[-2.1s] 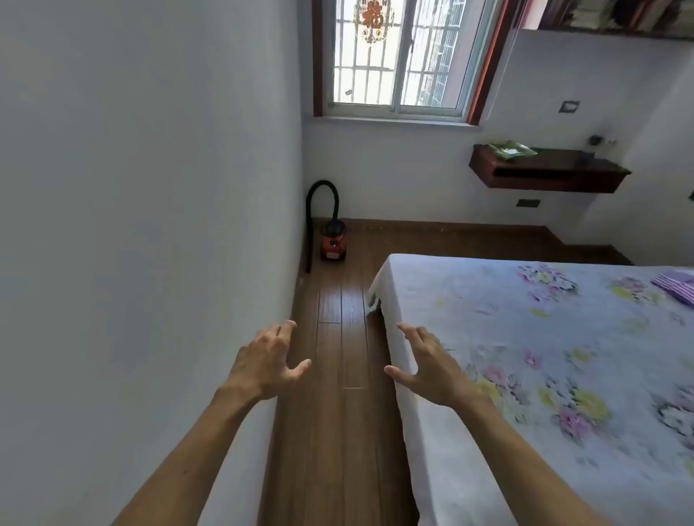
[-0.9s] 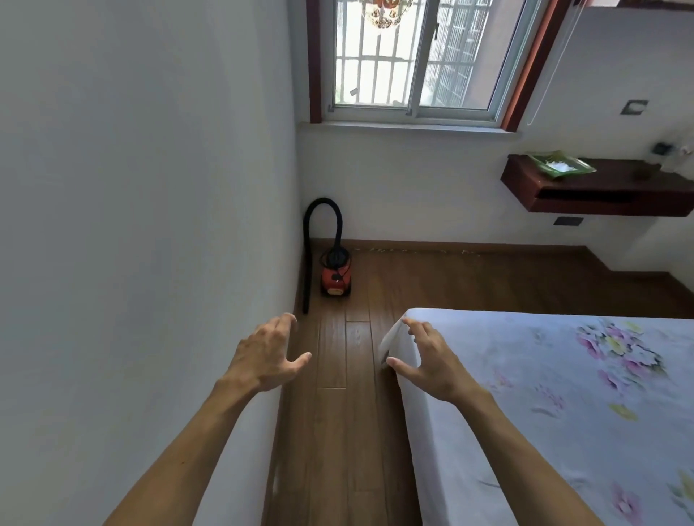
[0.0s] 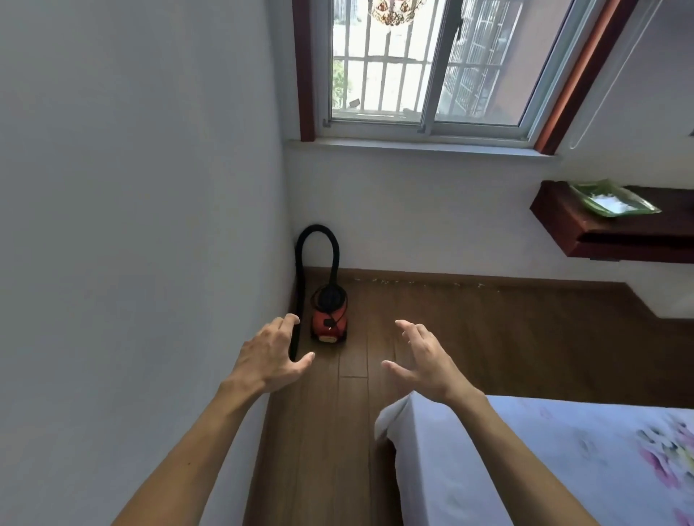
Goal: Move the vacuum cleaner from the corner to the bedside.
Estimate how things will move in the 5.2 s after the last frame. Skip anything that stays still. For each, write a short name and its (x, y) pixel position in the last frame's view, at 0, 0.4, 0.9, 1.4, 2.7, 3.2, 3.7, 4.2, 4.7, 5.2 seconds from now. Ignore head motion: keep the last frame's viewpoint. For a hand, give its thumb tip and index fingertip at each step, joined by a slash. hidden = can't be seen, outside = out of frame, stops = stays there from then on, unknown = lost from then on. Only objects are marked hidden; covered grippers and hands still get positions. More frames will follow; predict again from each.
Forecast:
left hand: (315, 351)/(297, 316) (317, 295)/(301, 270) (309, 238)/(299, 222) (308, 216)/(300, 206) (309, 282)/(304, 276) (310, 305)/(301, 298) (307, 320)/(296, 314) (307, 324)/(298, 320) (305, 319)/(295, 316) (304, 309)/(295, 306)
right hand: (383, 361)/(397, 318) (373, 304)/(384, 272) (352, 247)/(362, 227) (343, 220)/(352, 208) (333, 279)/(346, 273) (325, 289)/(345, 285) (327, 294)/(341, 288) (327, 294)/(336, 289) (328, 292)/(329, 294) (332, 289)/(334, 288)

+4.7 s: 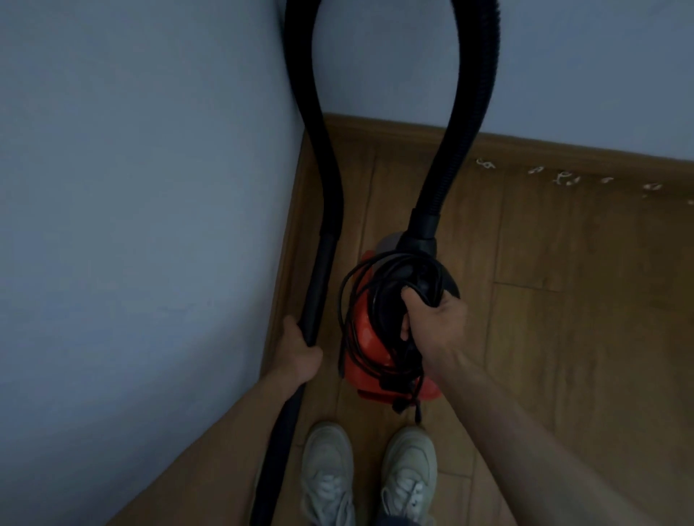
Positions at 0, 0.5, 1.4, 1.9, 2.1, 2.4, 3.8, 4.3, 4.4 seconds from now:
red and black vacuum cleaner: (393, 320) (413, 377) outside hidden hidden hidden hidden hidden hidden
black vacuum hose with wand: (327, 239) (263, 276) hidden hidden hidden hidden hidden hidden hidden
black power cord with plug: (388, 314) (410, 384) outside hidden hidden hidden hidden hidden hidden
left hand: (319, 346)/(293, 315) (304, 398)/(276, 352) outside unknown
right hand: (406, 292)/(408, 304) (440, 372)/(456, 396) unknown

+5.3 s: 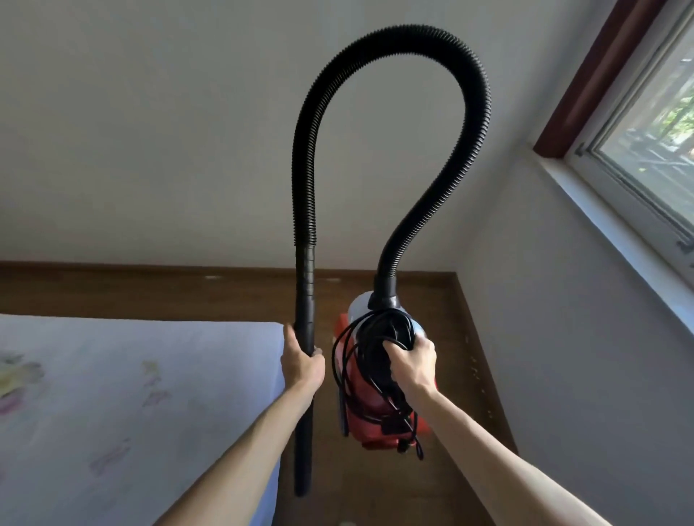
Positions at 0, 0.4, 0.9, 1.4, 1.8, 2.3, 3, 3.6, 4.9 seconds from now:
red and black vacuum cleaner: (377, 371) (374, 462) outside outside outside outside outside outside outside
black vacuum hose with wand: (305, 249) (283, 306) (275, 395) outside outside outside outside outside (302, 524)
black power cord with plug: (373, 363) (367, 460) outside outside outside outside outside outside outside
left hand: (317, 350)/(288, 322) (283, 443)/(268, 406) outside outside outside outside outside outside outside
right hand: (390, 345)/(392, 350) (385, 437)/(388, 415) outside outside outside outside outside outside outside

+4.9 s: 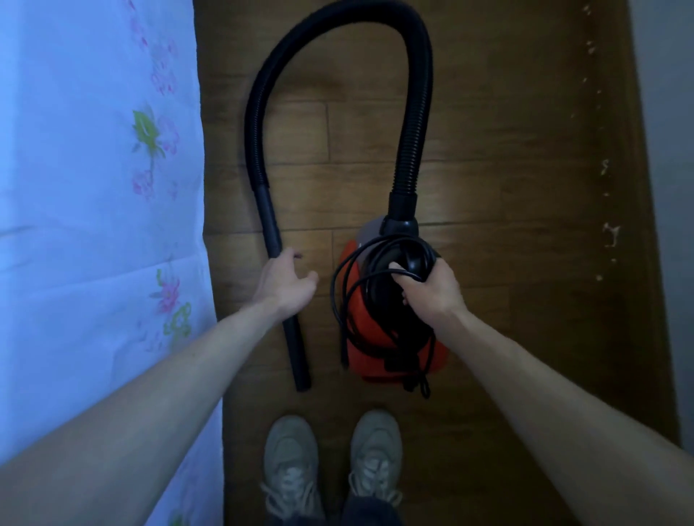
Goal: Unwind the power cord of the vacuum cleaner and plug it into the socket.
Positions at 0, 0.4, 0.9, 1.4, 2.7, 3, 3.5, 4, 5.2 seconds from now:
black power cord with plug: (382, 291) (395, 288) (405, 291) (399, 294) (397, 293) (397, 294) (406, 299) (403, 305) (388, 381)
left hand: (315, 269)/(301, 252) (383, 289)/(384, 291) (377, 268)/(349, 251) (363, 303)/(345, 265) (381, 288)/(348, 246) (376, 290)/(350, 253) (368, 283)/(362, 274) (372, 285)/(368, 282) (361, 373)/(367, 377)
right hand: (391, 262)/(413, 260) (413, 270)/(430, 262) (433, 282)/(432, 275) (442, 275)/(438, 271) (443, 283)/(449, 273) (437, 295)/(452, 284) (471, 324)/(460, 320) (464, 369)/(449, 355) (411, 420)/(412, 403)

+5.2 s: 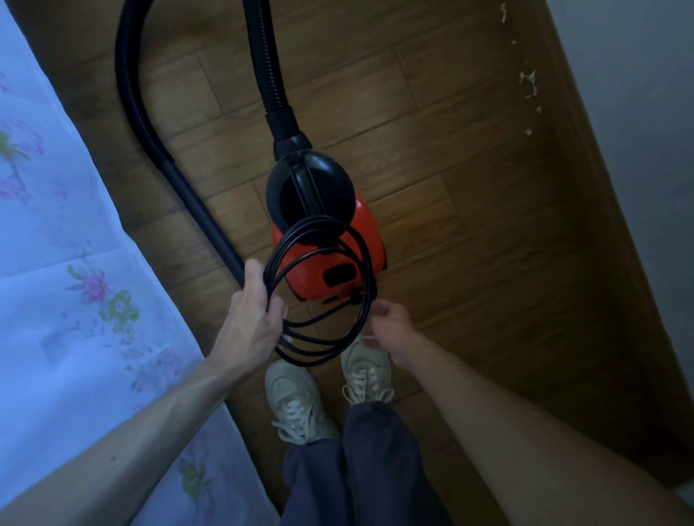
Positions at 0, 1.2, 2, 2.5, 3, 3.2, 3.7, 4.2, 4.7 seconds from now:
black power cord with plug: (320, 291) (313, 292) (360, 295) (425, 395) outside outside outside outside hidden
left hand: (275, 286)/(275, 286) (271, 285)/(269, 286) (314, 327)/(307, 321) unknown
right hand: (363, 320)/(366, 307) (443, 274)/(434, 270) (585, 120)/(591, 126) outside outside outside unknown

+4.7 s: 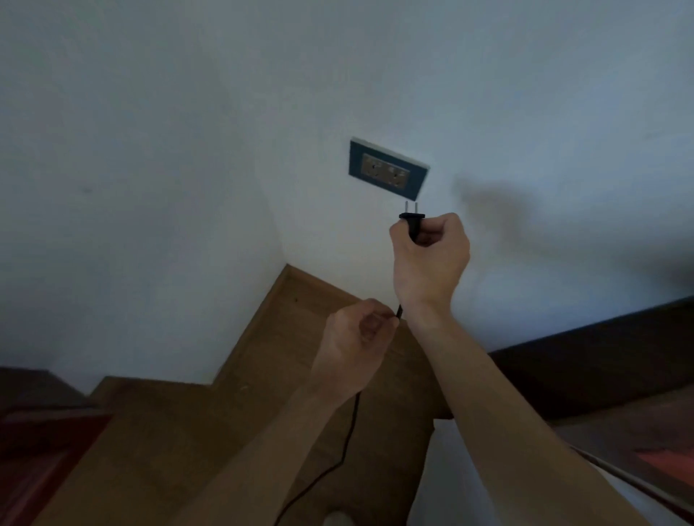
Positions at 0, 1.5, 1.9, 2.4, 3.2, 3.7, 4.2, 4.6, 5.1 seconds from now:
black power cord with plug: (397, 316) (364, 260) (364, 259) (364, 262) (363, 251) (365, 247) (363, 243) (336, 261) (336, 261)
left hand: (393, 318)/(400, 318) (367, 263)/(369, 267) (366, 262)/(369, 267) (365, 263)/(368, 269) (363, 254)/(366, 261) (367, 248)/(369, 253) (364, 245)/(365, 252) (346, 259)/(347, 244) (308, 307)/(295, 255)
right hand: (401, 220)/(415, 228) (382, 187)/(390, 194) (384, 185)/(392, 193) (385, 188)/(393, 195) (384, 181)/(391, 188) (387, 177)/(393, 179) (389, 175)/(399, 181) (370, 231)/(391, 210) (374, 326)/(398, 265)

